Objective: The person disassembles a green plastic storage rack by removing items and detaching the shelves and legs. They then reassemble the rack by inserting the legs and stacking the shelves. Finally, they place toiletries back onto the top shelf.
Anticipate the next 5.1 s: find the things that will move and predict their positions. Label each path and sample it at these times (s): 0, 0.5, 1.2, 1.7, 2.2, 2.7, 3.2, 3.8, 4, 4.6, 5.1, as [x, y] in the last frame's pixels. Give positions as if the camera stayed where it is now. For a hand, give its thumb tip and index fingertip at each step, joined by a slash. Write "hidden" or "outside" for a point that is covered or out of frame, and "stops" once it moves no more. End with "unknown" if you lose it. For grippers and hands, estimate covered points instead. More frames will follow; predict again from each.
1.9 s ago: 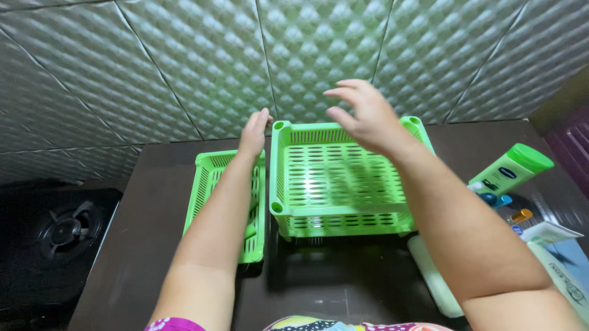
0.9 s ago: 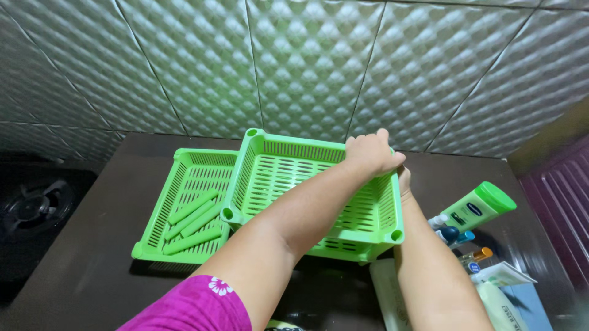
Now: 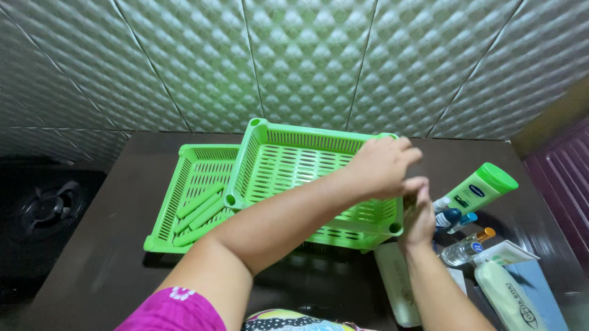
green plastic shelf tray: [313, 177] [311, 179] [312, 179] [317, 182] [323, 179] [323, 179] [321, 172] [254, 143] [197, 149] [194, 179] [203, 183]
left hand: [422, 188]/[417, 159] [396, 242]/[392, 225] [396, 239]/[404, 218] [275, 194]/[261, 168] [252, 214]/[243, 198] [250, 212]/[240, 205] [245, 215]/[239, 207] [178, 189]/[202, 179] [161, 205]/[176, 199] [195, 216]/[204, 211] [187, 225]/[157, 224]
right hand: [426, 188]/[405, 189] [382, 230]/[388, 209] [388, 218]/[387, 202] [397, 207]/[400, 182] [397, 206]/[391, 185] [400, 209]/[394, 185] [407, 209]/[403, 183] [351, 137]/[344, 109] [339, 148]/[340, 120] [380, 184]/[377, 170] [395, 195]/[402, 171]

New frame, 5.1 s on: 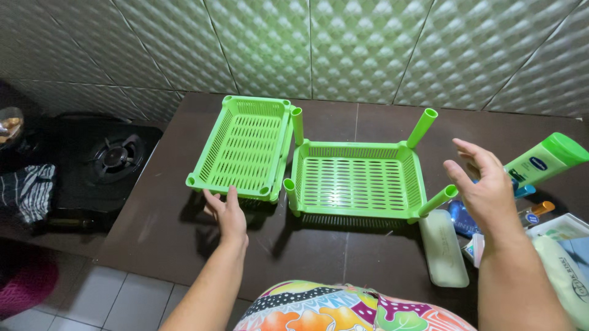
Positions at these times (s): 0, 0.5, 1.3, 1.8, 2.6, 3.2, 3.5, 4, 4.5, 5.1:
green plastic tube leg: [292, 195] [293, 191] [293, 187] [254, 156] [264, 165] stops
green plastic tube leg: [437, 201] [436, 197] [446, 191] [443, 189] [365, 193] [257, 141] [265, 151] [253, 157] stops
left hand: [231, 186]/[204, 184] [305, 204]/[294, 192] [305, 198]/[295, 188] [251, 172]/[241, 168] [366, 210]/[369, 199] [254, 155]/[247, 145] [258, 163]/[250, 148] [316, 132]/[295, 116] [306, 140]/[297, 131] [305, 136]/[295, 130]
right hand: [447, 167]/[456, 142] [414, 213]/[423, 194] [420, 206]/[438, 200] [420, 206]/[436, 197] [360, 224]/[361, 206] [398, 209]/[401, 201] [394, 213]/[399, 209] stops

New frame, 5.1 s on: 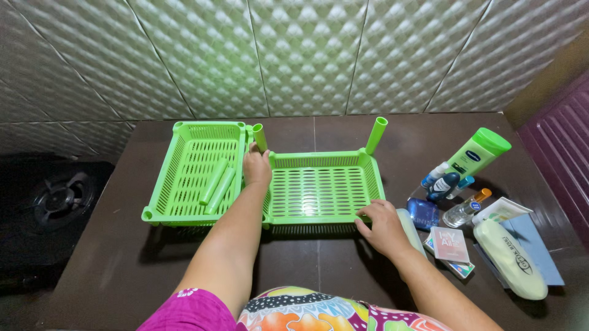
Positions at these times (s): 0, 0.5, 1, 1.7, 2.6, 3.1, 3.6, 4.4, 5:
green plastic tube leg: [260, 139] [260, 137] [355, 190] [355, 190] [358, 192] [359, 179] [312, 191] [220, 163] [221, 175]
green plastic tube leg: [376, 135] [376, 135] [376, 135] [376, 135] [398, 139] [391, 153] [303, 158] [225, 163] [229, 190]
left hand: [268, 152]/[258, 146] [269, 151]/[258, 145] [274, 152]/[268, 153] [355, 224]/[346, 205] [347, 208]/[361, 192] [351, 184]/[352, 174] [319, 162]/[311, 154] [233, 168]/[212, 159] [297, 219]/[293, 197]
right hand: [358, 221]/[361, 215] [358, 223]/[362, 215] [358, 225]/[362, 216] [376, 154]/[390, 137] [372, 152]/[381, 154] [370, 177]/[381, 174] [320, 207]/[322, 179] [397, 223]/[396, 191] [383, 223]/[388, 202]

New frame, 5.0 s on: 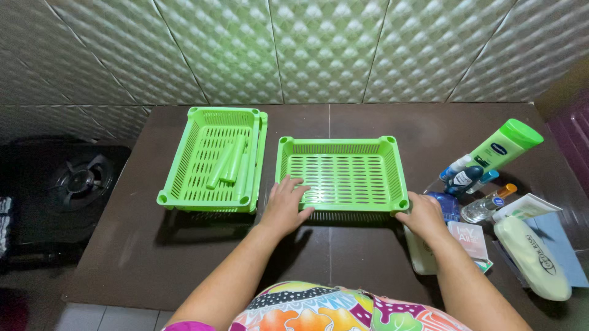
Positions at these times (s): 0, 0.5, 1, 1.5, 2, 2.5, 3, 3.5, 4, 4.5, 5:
green plastic shelf tray with feet: [341, 175] [341, 174] [351, 159] [349, 159] [333, 161] [334, 159] [344, 169] [333, 168] [333, 169] [330, 169] [334, 164]
left hand: [310, 208]/[307, 187] [299, 206]/[268, 181] [304, 200]/[287, 178] [346, 193]/[327, 154] [367, 183]/[362, 147] [363, 182]/[363, 155] [297, 208]/[268, 183] [281, 190]/[268, 173] [281, 187]/[267, 169] [285, 178]/[267, 162] [296, 170]/[276, 151]
right hand: [398, 215]/[403, 194] [396, 212]/[400, 198] [413, 176]/[422, 166] [396, 170]/[407, 154] [369, 188]/[369, 163] [364, 192]/[363, 167] [406, 182]/[411, 162] [393, 193]/[404, 173] [386, 198]/[390, 177] [387, 183]/[396, 162] [382, 171]/[402, 149]

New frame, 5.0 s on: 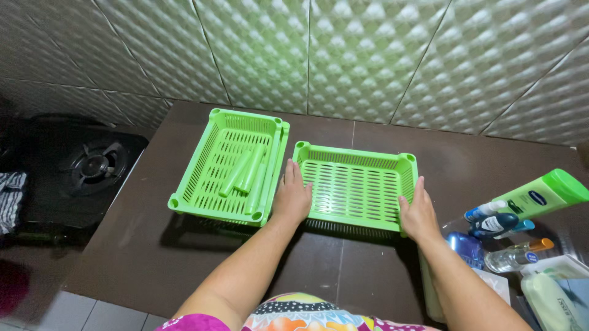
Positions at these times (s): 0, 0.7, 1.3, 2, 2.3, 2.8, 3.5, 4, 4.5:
green plastic tube leg: [242, 176] [242, 176] [242, 176] [242, 176] [242, 176] [246, 170] [251, 162] [254, 136] [364, 181]
green plastic tube leg: [252, 167] [252, 167] [261, 152] [291, 113] [295, 113] [298, 118] [299, 125] stops
left hand: [312, 186]/[293, 163] [321, 157]/[302, 136] [254, 159]/[253, 154] [297, 124]/[291, 110] [300, 125]/[295, 112] [301, 131]/[298, 114] [247, 170]/[236, 163] [253, 142]/[250, 131] [353, 184]/[349, 166]
right hand: [400, 196]/[423, 177] [390, 170]/[408, 150] [389, 203]/[396, 181] [387, 209]/[390, 189] [387, 208]/[389, 189] [389, 209]/[389, 192] [389, 208]/[390, 191] [376, 199]/[381, 180] [358, 184]/[362, 171]

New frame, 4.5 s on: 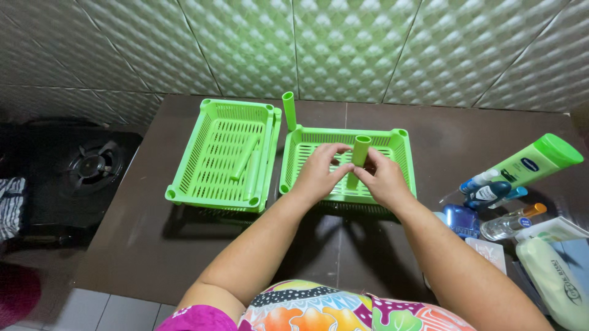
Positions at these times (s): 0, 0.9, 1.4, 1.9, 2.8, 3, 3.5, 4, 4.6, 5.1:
green plastic tube leg: [358, 161] [433, 113] [419, 111] [420, 120] stops
green plastic tube leg: [245, 156] [245, 156] [245, 156] [251, 142] [373, 192] [448, 189] [436, 190] stops
green plastic tube leg: [252, 175] [252, 175] [252, 175] [252, 175] [252, 175] [252, 175] [252, 175] [252, 170] [256, 147] [325, 169]
left hand: [349, 166]/[345, 149] [303, 192]/[301, 190] [304, 194]/[302, 190] [250, 158]/[243, 151] [348, 209]/[350, 195] [334, 205]/[335, 196] [281, 186]/[287, 179] [253, 181]/[243, 175] [268, 160]/[255, 162] [314, 203]/[287, 178]
right hand: [355, 166]/[358, 153] [417, 123]/[421, 117] [407, 128]/[413, 122] [409, 141]/[420, 130] [371, 195]/[371, 182] [436, 188]/[438, 184] [423, 195]/[436, 187] [415, 192]/[431, 187] [411, 221]/[424, 219] [317, 176]/[322, 165]

